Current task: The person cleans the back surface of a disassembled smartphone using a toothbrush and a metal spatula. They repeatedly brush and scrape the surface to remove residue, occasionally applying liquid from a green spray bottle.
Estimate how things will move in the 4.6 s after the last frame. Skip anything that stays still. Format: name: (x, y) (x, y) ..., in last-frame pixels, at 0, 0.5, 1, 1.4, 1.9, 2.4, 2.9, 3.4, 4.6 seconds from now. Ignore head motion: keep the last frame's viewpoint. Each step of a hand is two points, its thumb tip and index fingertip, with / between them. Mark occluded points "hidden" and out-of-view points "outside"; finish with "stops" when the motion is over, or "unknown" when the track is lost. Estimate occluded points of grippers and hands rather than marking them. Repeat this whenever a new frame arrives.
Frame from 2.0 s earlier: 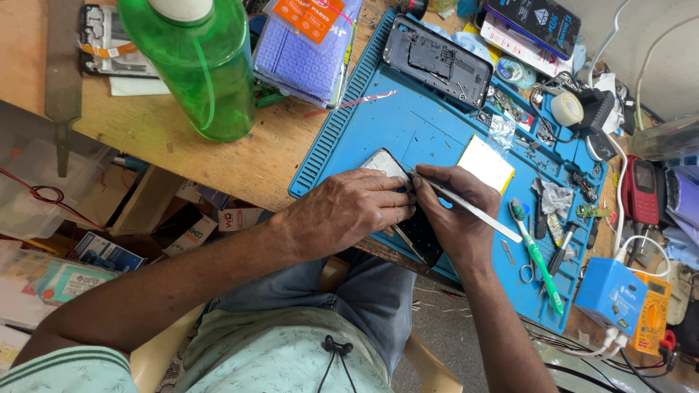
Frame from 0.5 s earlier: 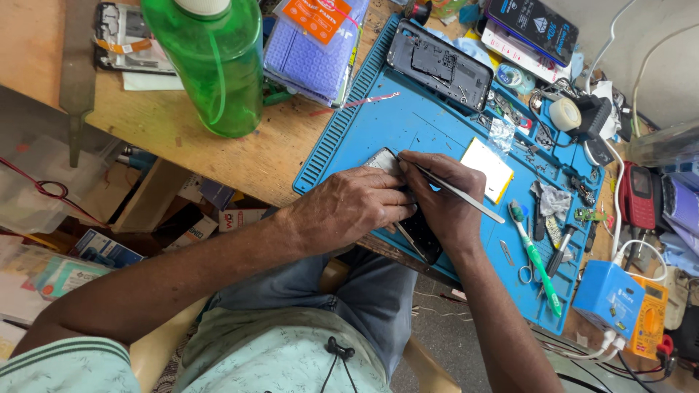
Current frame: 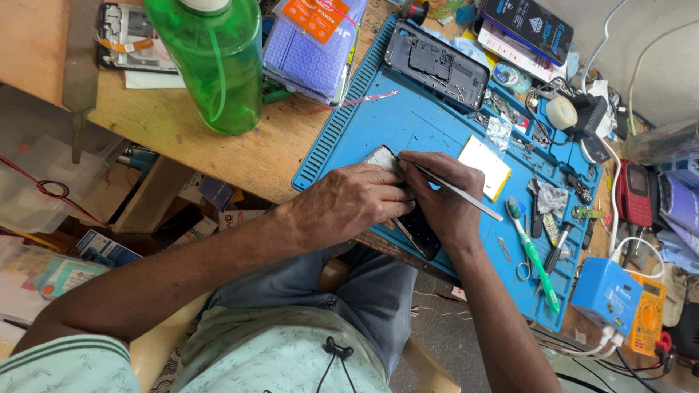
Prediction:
smartphone frame, silver and black: (401, 204) (402, 205) (402, 207) (402, 211) (402, 212) (399, 208) (402, 211) (409, 211) (433, 217)
long metal tweezers: (453, 189) (453, 191) (451, 189) (446, 192) (457, 197) (455, 184) (457, 185) (504, 210) (494, 318)
left hand: (390, 217)/(408, 204) (391, 222)/(407, 207) (391, 222)/(408, 209) (389, 223)/(407, 213) (388, 224)/(404, 213) (389, 220)/(406, 208) (388, 223)/(400, 214) (389, 221)/(412, 207) (365, 240)/(357, 242)
right hand: (407, 164)/(405, 151) (406, 166)/(406, 154) (405, 166)/(403, 153) (406, 172)/(405, 160) (408, 171)/(408, 160) (407, 168)/(406, 157) (407, 163)/(406, 153) (455, 180)/(457, 169) (440, 272)/(443, 259)

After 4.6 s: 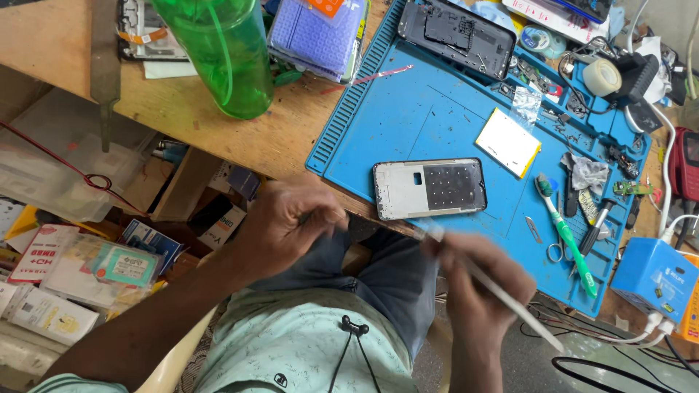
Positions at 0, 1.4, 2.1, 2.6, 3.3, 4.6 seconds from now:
long metal tweezers: (497, 290) (430, 236) (465, 186) (470, 178) (465, 179) (433, 145)
left hand: (357, 215)/(353, 219) (387, 236)/(369, 147) (389, 235)/(368, 148) stops
right hand: (439, 245)/(442, 231) (395, 196)/(400, 183) (409, 176)/(413, 165) (410, 167)/(413, 163) (403, 169)/(407, 166) (380, 152)/(392, 149)

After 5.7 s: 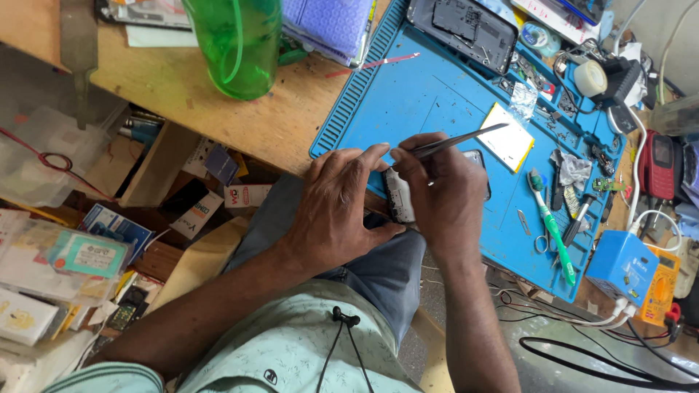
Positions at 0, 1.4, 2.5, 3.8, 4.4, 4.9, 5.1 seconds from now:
smartphone frame, silver and black: (437, 187) (447, 185) (452, 188) (460, 185) (470, 190) (492, 208) (492, 208)
long metal tweezers: (448, 143) (436, 244) (470, 236) (512, 218) (521, 222) (528, 225) (528, 225)
crumpled grey cloth: (573, 169) (573, 169) (573, 169) (573, 169) (573, 169) (573, 169) (590, 193)
left hand: (399, 230)/(384, 144) (394, 233)/(390, 148) (399, 232)/(402, 169) (395, 235)/(401, 167) (393, 231)/(401, 156) (397, 239)/(408, 158) (411, 237)/(422, 157)
right hand: (409, 151)/(417, 147) (416, 192)/(425, 178) (442, 187)/(447, 174) (473, 179)/(482, 168) (516, 217)/(514, 235) (575, 212)/(583, 206) (589, 182)/(584, 197)

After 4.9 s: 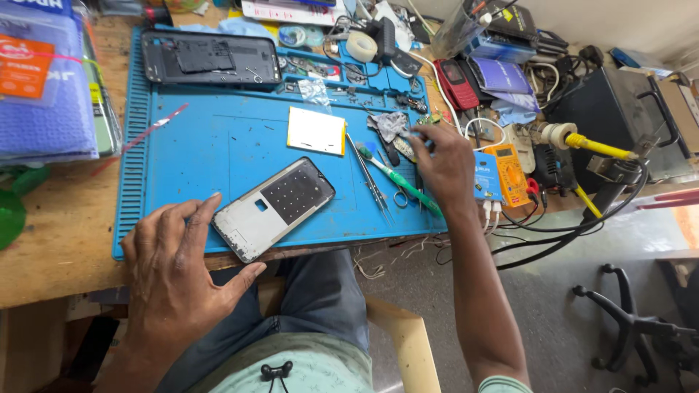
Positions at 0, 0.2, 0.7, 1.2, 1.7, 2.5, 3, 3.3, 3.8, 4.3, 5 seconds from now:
smartphone frame, silver and black: (273, 209) (273, 209) (251, 207) (249, 202) (254, 202) (250, 209) (258, 202) (262, 192) (258, 180) (254, 178) (282, 173)
long metal tweezers: (368, 177) (368, 177) (368, 177) (368, 177) (368, 177) (368, 177) (361, 172) (362, 166) (413, 178) (409, 199) (401, 245)
crumpled grey cloth: (390, 126) (402, 123) (273, 169) (252, 176) (184, 155) (356, 86) (423, 121) stops
left hand: (258, 268)/(213, 197) (263, 260)/(216, 191) (266, 251)/(277, 223) (264, 253)/(275, 223) (264, 255)/(274, 227) (244, 264)/(197, 195) (237, 258)/(196, 183) (245, 261)/(203, 168) (245, 244)/(207, 183) (238, 250)/(184, 190) (335, 276)/(337, 261)
right hand: (409, 142)/(415, 132) (402, 112)/(411, 124) (289, 153)/(273, 148) (259, 170)/(247, 168) (184, 152)/(179, 153) (363, 82)/(362, 77) (377, 192)/(384, 180) (379, 192)/(384, 183) (410, 180)/(412, 172) (415, 184)/(424, 173) (353, 277)/(364, 236)

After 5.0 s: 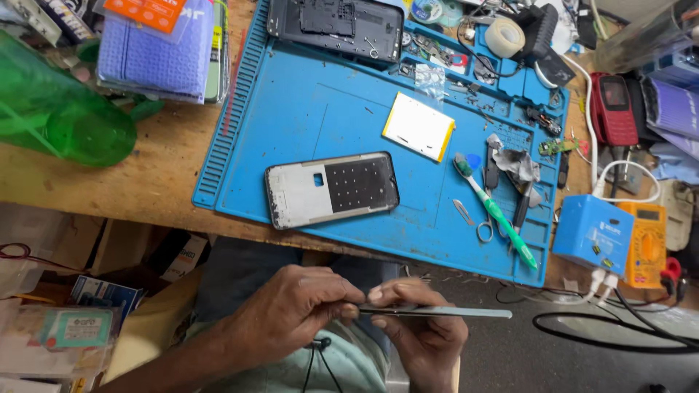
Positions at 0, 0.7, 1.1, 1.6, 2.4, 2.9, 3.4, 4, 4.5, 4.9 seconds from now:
smartphone frame, silver and black: (331, 190) (331, 190) (331, 190) (332, 210) stops
long metal tweezers: (431, 311) (482, 287) (480, 275) (430, 246) (417, 240) (409, 235) (421, 222) (421, 226) (425, 228) (423, 220)
left hand: (355, 312)/(361, 296) (358, 264)/(365, 214) (336, 260)/(350, 207) (337, 249)/(352, 200) (341, 248)/(339, 209) (340, 249)/(340, 208) (339, 249)/(339, 208) (341, 252)/(338, 209) (340, 249)/(338, 209) (341, 246)/(339, 205)
right hand: (373, 318)/(396, 282) (446, 261)/(453, 260) (468, 266)/(463, 251) (411, 218)/(413, 204) (398, 207)/(401, 195) (393, 207)/(397, 193) (401, 198)/(403, 186) stops

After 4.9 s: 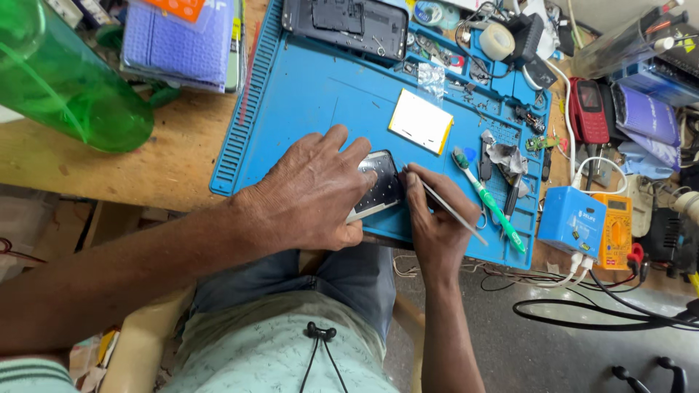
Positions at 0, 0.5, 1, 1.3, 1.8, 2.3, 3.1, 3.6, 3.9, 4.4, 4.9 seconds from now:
long metal tweezers: (446, 205) (447, 206) (447, 206) (448, 210) (450, 219) (446, 215) (443, 216) (445, 217) (445, 217) (444, 212) (422, 201)
right hand: (411, 182)/(412, 169) (414, 181)/(415, 169) (415, 184)/(416, 173) (416, 182)/(417, 171) (418, 188)/(418, 176) (414, 187)/(417, 175) (414, 181)/(414, 171) (413, 178)/(415, 168) (410, 174)/(414, 164) (411, 173)/(414, 163) (398, 168)/(401, 156)

